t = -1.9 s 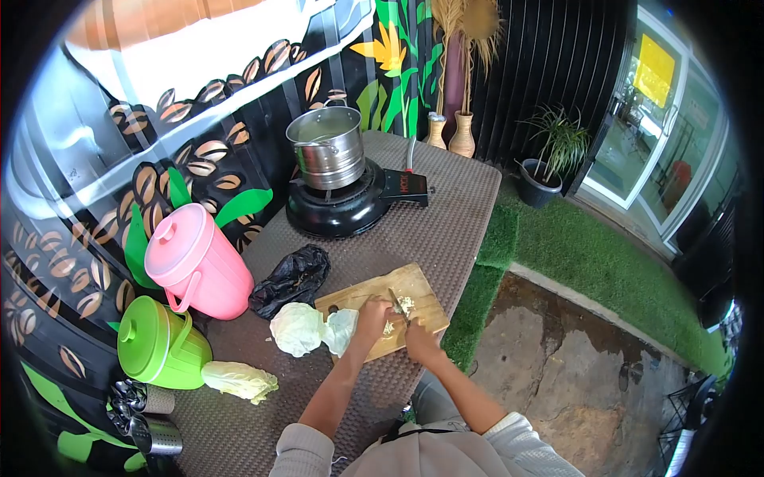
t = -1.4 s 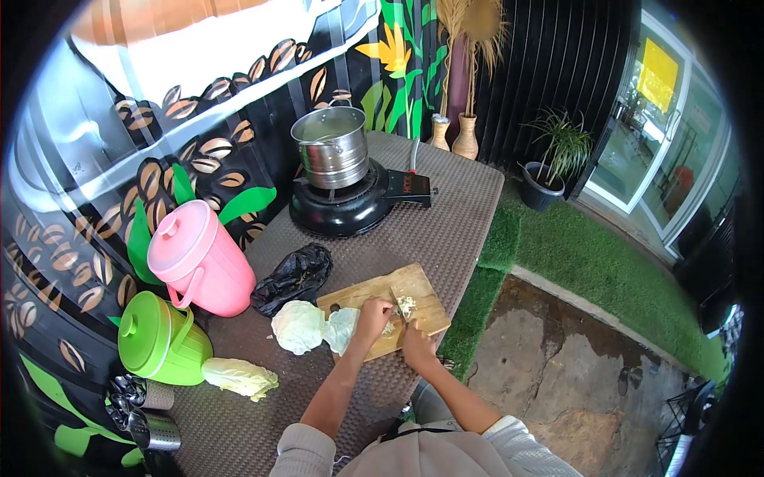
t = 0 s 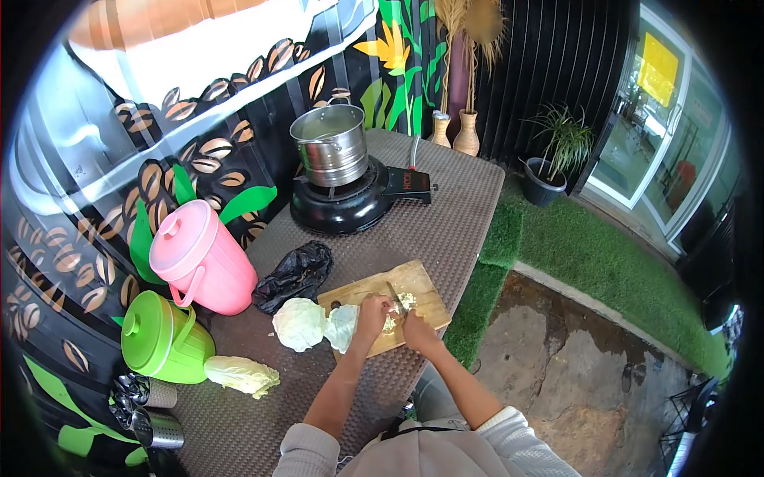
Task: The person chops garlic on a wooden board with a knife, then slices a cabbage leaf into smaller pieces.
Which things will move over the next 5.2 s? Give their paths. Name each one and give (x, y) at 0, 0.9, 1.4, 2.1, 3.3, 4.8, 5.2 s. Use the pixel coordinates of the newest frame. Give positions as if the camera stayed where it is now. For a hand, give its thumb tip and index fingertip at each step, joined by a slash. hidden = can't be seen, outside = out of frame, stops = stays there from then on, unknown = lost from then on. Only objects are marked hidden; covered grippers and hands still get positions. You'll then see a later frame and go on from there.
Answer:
left hand: (387, 307)/(392, 304) (389, 307)/(385, 297) (387, 306)/(387, 301) (389, 311)/(391, 310) (378, 330)/(382, 318) (388, 326)/(386, 315) (386, 326)/(387, 317)

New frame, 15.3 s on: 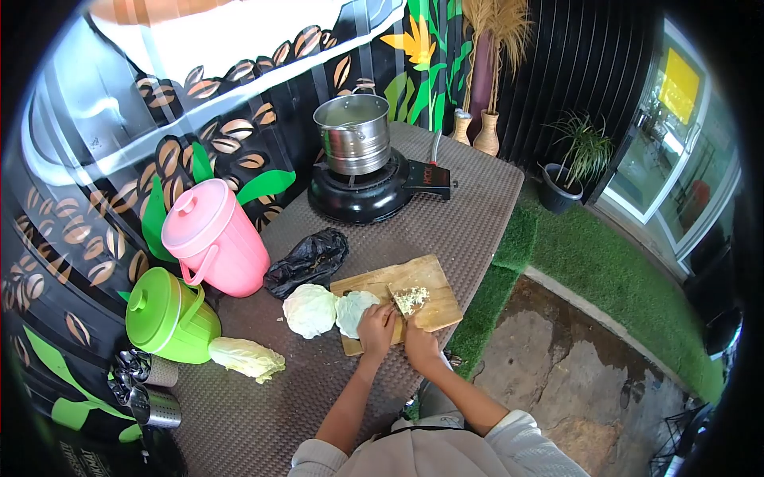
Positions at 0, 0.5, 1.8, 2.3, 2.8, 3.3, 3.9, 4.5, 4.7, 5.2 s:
kitchen knife with black handle: (400, 309) (409, 305) (416, 308) (418, 306) (419, 299) (425, 291) (421, 302) (424, 308) (427, 308) (403, 321)
left hand: (395, 312)/(390, 305) (395, 313)/(392, 302) (396, 313)/(394, 306) (397, 312)/(396, 307) (399, 313)/(399, 303) (401, 305)/(400, 294) (400, 305)/(401, 297) (399, 309)/(403, 298) (394, 309)/(401, 298) (380, 318)/(382, 311)
right hand: (407, 330)/(416, 325) (415, 320)/(422, 316) (420, 326)/(428, 324) (423, 325)/(431, 322) (424, 309)/(431, 308) (428, 314)/(435, 303) (426, 327)/(435, 317) (426, 331)/(436, 326) (430, 323)/(437, 321) (406, 335)/(414, 333)

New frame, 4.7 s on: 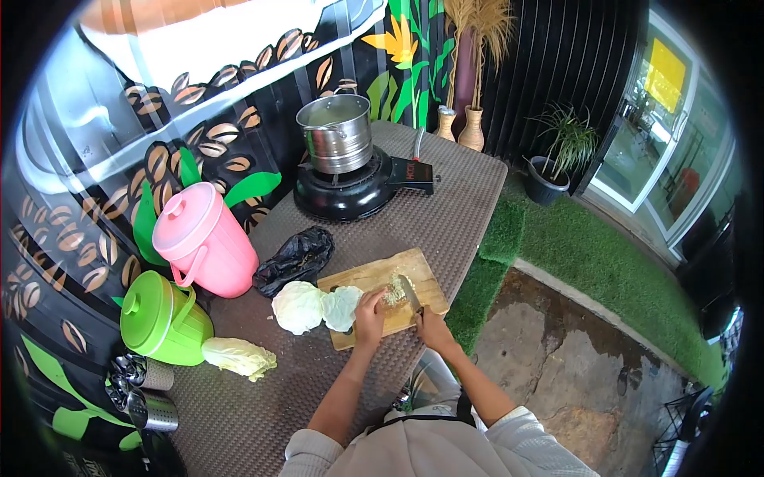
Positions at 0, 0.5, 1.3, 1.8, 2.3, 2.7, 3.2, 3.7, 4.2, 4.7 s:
kitchen knife with black handle: (413, 301) (390, 314) (408, 306) (424, 305) (439, 310) (432, 307) (412, 303) (418, 302) (419, 303) (426, 311)
left hand: (380, 302)/(386, 290) (366, 311)/(368, 305) (405, 328)/(409, 308) (413, 307)/(412, 290) (406, 299)/(404, 300) (405, 296)/(398, 296) (393, 300)/(394, 297) (426, 322)/(429, 302) (417, 312)/(417, 292) (409, 304)/(406, 286)
right hand: (416, 315)/(424, 313) (393, 327)/(401, 325) (415, 313)/(414, 325) (432, 309)/(433, 322) (448, 313)/(447, 328) (436, 315)/(434, 327) (422, 320)/(429, 321) (428, 318)/(439, 312) (430, 319)/(441, 314) (435, 329)/(447, 324)

